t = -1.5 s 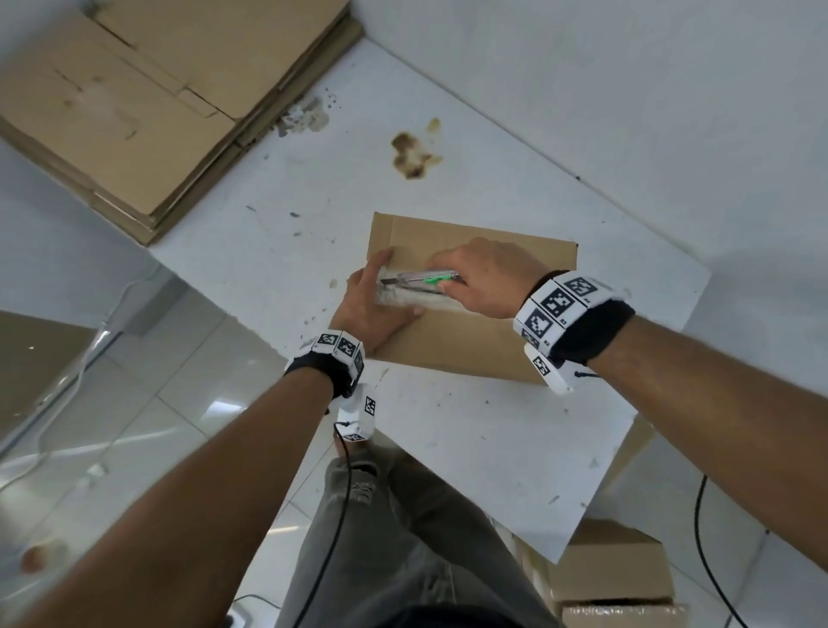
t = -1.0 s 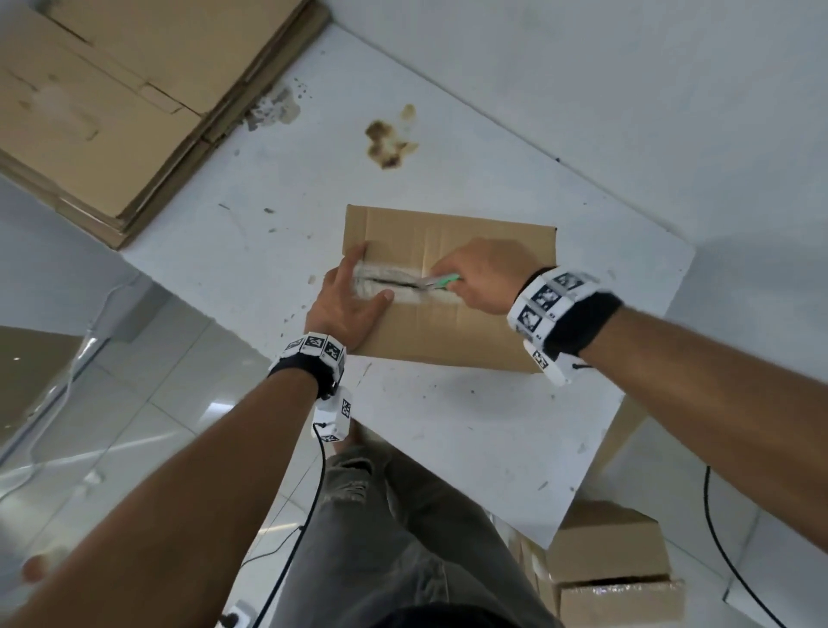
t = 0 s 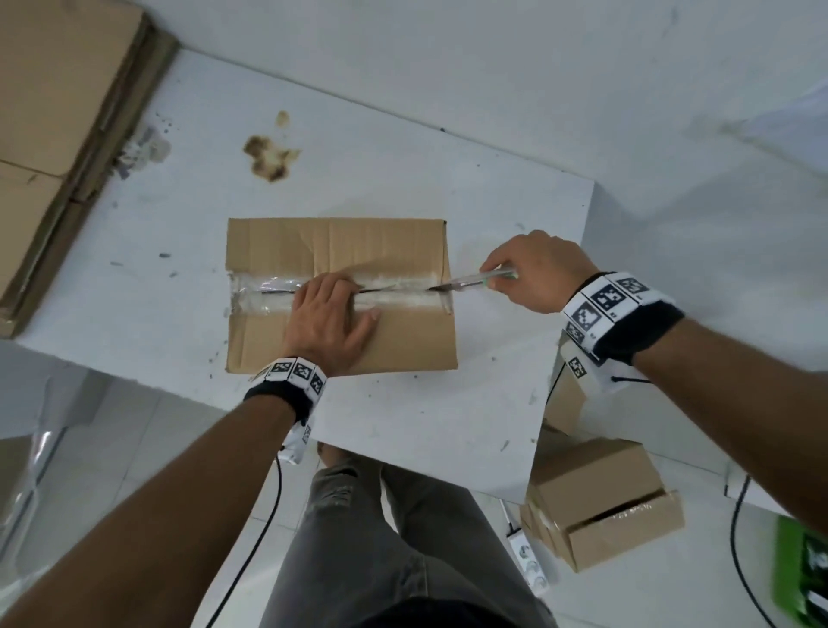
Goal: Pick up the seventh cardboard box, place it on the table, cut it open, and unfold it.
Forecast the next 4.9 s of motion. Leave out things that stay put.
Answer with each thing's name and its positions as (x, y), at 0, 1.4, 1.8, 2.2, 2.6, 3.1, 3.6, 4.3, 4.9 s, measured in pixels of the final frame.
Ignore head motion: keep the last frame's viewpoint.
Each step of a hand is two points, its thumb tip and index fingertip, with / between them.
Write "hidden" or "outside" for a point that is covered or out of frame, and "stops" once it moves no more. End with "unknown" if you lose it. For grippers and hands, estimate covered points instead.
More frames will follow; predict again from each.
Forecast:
cardboard box with NAGA print inside: (342, 295) (293, 250) (290, 258) (298, 280) (296, 274) (297, 272) (297, 274) (296, 270) (296, 293)
green and clear utility knife: (489, 276) (450, 277) (429, 282) (437, 303) (434, 298) (460, 258) (435, 293) (451, 293) (347, 218)
left hand: (375, 309)/(356, 298) (301, 231)/(291, 252) (322, 246)/(309, 261) (390, 308)/(351, 289) (391, 296)/(351, 277) (365, 264)/(353, 274) (353, 265)/(347, 234) (335, 265)/(341, 238) (286, 307)/(207, 326)
right hand: (491, 275)/(483, 276) (444, 279)/(441, 274) (434, 288)/(429, 272) (438, 311)/(444, 297) (434, 304)/(441, 291) (468, 265)/(462, 270) (428, 291)/(423, 292) (449, 298)/(444, 303) (352, 223)/(367, 224)

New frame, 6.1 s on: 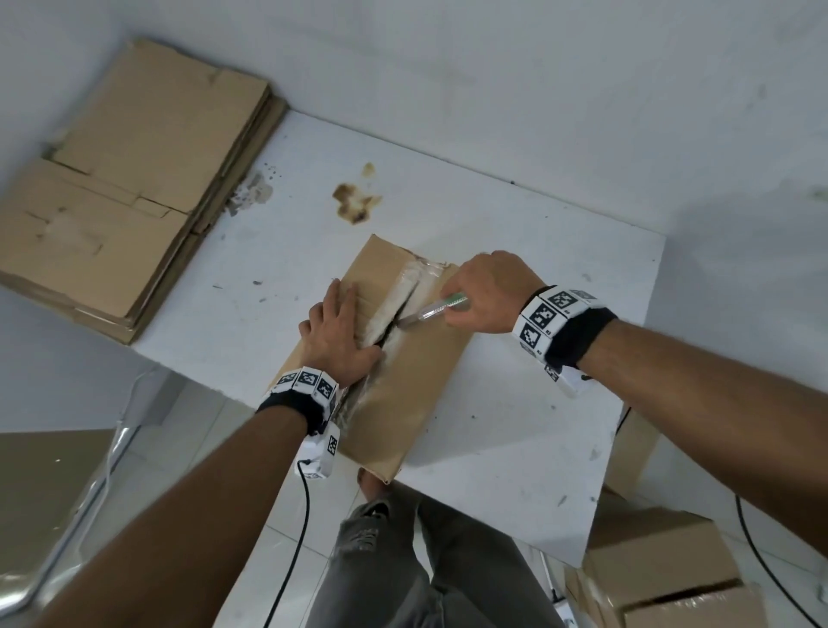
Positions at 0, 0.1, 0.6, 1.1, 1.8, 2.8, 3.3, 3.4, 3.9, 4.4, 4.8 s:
cardboard box with NAGA print inside: (382, 350) (386, 353) (384, 329) (363, 326) (336, 323) (342, 305) (333, 301) (341, 309) (349, 317) (346, 313) (341, 316)
green and clear utility knife: (446, 306) (440, 309) (513, 271) (486, 303) (466, 353) (497, 337) (469, 314) (485, 334) (485, 357) (470, 345) (468, 340)
left hand: (378, 352)/(351, 285) (387, 356)/(364, 286) (378, 343)/(368, 266) (336, 327)/(366, 286) (392, 317)/(368, 286) (409, 300)/(388, 304) (372, 288)/(366, 303) (394, 305)/(384, 314) (412, 330)/(399, 335) (418, 327)/(400, 327) (418, 328)/(401, 328)
right hand: (445, 306)/(442, 292) (435, 310)/(435, 301) (516, 279)/(523, 269) (488, 297)/(478, 321) (465, 336)/(450, 361) (486, 343)/(488, 332) (463, 323)/(464, 310) (480, 343)/(483, 330) (478, 365)/(480, 353) (466, 351)/(473, 339) (464, 344)/(470, 333)

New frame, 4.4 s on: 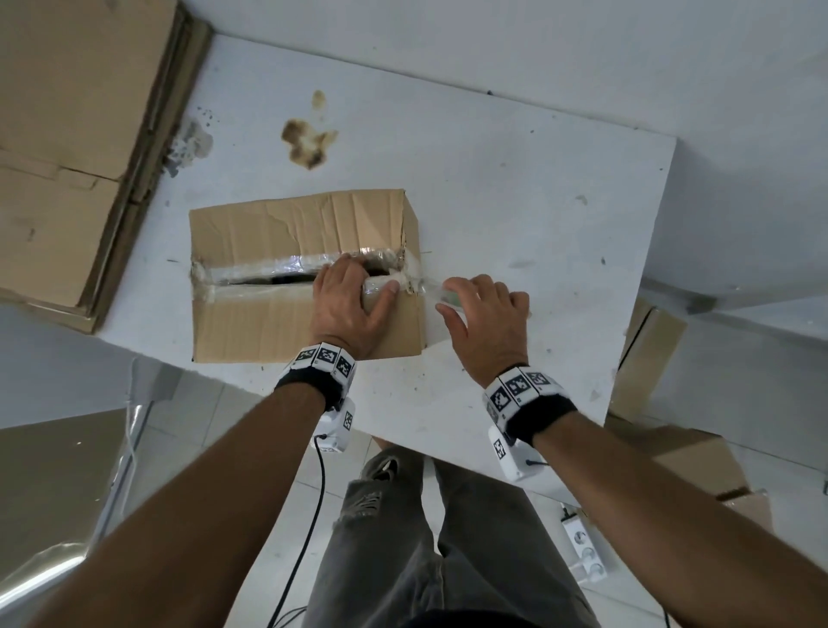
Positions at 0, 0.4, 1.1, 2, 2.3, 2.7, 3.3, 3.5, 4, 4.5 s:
cardboard box with NAGA print inside: (305, 276) (301, 280) (301, 247) (348, 168) (306, 196) (206, 163) (91, 127) (78, 128) (100, 133) (177, 144)
green and clear utility knife: (448, 297) (444, 291) (496, 280) (484, 286) stops
left hand: (389, 283)/(371, 284) (389, 284)/(372, 285) (357, 317)/(355, 267) (313, 187)/(298, 179) (295, 246)/(251, 212) (205, 208)/(177, 214) (135, 226)/(88, 135) (113, 231)/(85, 156) (102, 204)/(68, 132) (200, 159)/(146, 100)
right hand: (445, 304)/(452, 289) (442, 297)/(448, 282) (498, 313)/(498, 273) (353, 239)/(396, 223) (308, 213)/(403, 179) (264, 182)/(274, 146) (147, 265)/(115, 115) (123, 287)/(98, 126) (103, 231)/(188, 186) (219, 168)/(242, 183)

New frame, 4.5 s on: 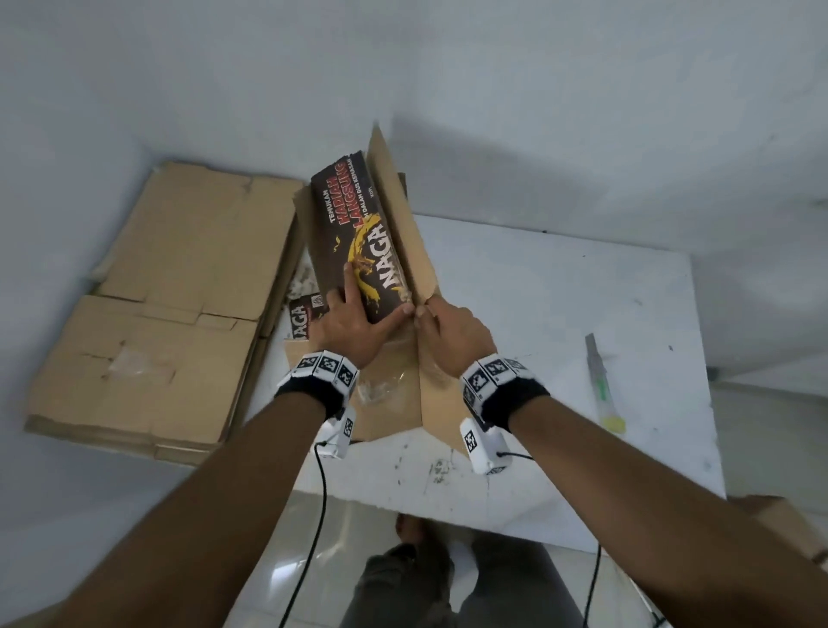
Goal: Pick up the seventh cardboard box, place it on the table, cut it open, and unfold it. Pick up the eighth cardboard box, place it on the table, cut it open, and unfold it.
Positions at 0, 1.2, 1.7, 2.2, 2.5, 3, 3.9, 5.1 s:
cardboard box with NAGA print inside: (382, 291) (383, 346) (365, 345) (368, 344) (375, 340) (373, 352) (176, 307) hidden
left hand: (412, 302)/(346, 261) (298, 378)/(294, 345) (374, 406)/(318, 386) (376, 398)/(316, 389) (376, 402)/(305, 370) (318, 456)/(305, 479) (186, 406)/(86, 391) (476, 552)/(457, 553)
right hand: (421, 307)/(427, 315) (432, 381)/(460, 374) (383, 307)/(376, 262) (381, 306)/(376, 248) (419, 316)/(444, 268) (426, 284)/(462, 242) (235, 271)/(245, 223) outside

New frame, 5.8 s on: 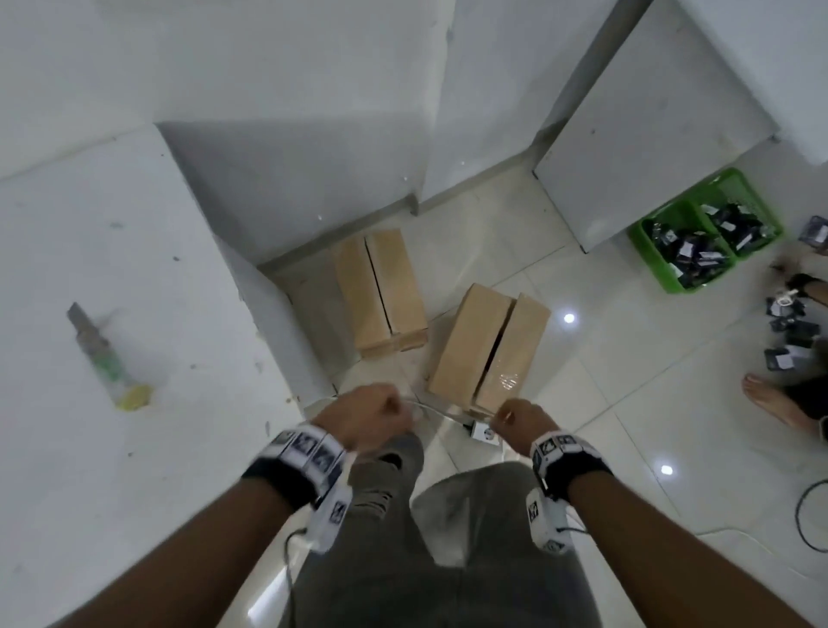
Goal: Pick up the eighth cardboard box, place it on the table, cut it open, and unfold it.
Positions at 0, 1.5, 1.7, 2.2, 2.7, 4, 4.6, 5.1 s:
green and clear utility knife: (107, 359) (107, 359) (107, 359) (107, 359) (38, 342) outside outside outside
cardboard box marked PICO: (490, 350) (199, 261) outside outside outside outside outside outside
left hand: (421, 414)/(398, 425) (243, 469)/outside outside outside outside outside outside outside
right hand: (489, 424)/(498, 428) (291, 149)/(299, 49) outside outside (37, 367)/(46, 338) outside outside outside

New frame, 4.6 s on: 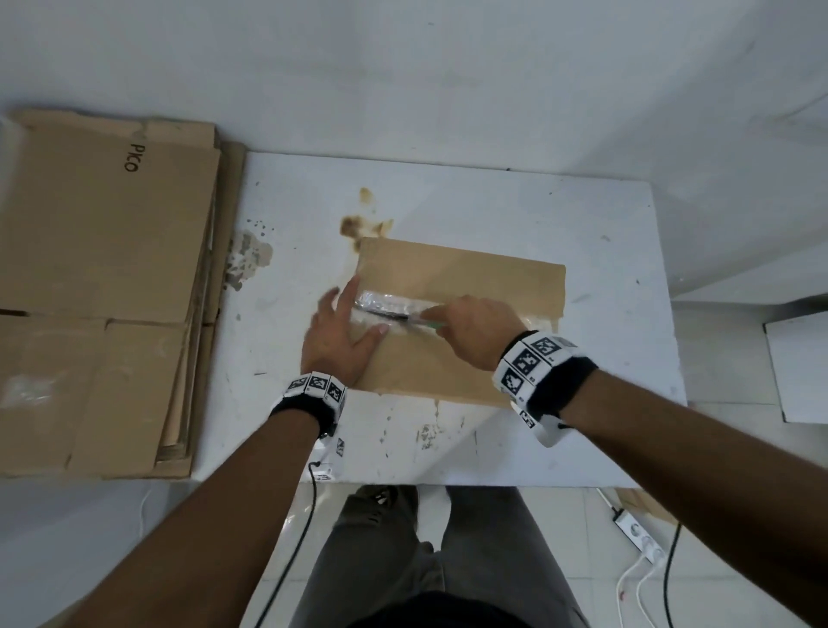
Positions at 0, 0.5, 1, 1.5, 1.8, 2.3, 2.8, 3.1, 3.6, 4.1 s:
green and clear utility knife: (427, 322) (500, 335) (604, 342) (628, 350) (629, 347) (612, 348) (620, 363) (660, 361) (632, 375) (624, 371)
cardboard box marked PICO: (455, 321) (456, 324) (470, 329) (484, 332) (488, 333) (491, 335) (490, 333) (481, 332) stops
left hand: (383, 322)/(351, 278) (425, 339)/(421, 323) (497, 350)/(488, 334) (505, 340)/(480, 332) (506, 340)/(481, 334) (509, 340)/(483, 338) (511, 331)/(481, 330) (510, 341)/(484, 316) (524, 340)/(513, 299) (519, 339)/(514, 298)
right hand: (438, 318)/(420, 310) (500, 331)/(479, 330) (600, 337)/(577, 324) (632, 349)/(607, 343) (622, 341)/(597, 337) (607, 336)/(583, 329) (610, 357)/(594, 349) (652, 367)/(641, 360) (623, 376)/(614, 371) (614, 371)/(602, 365)

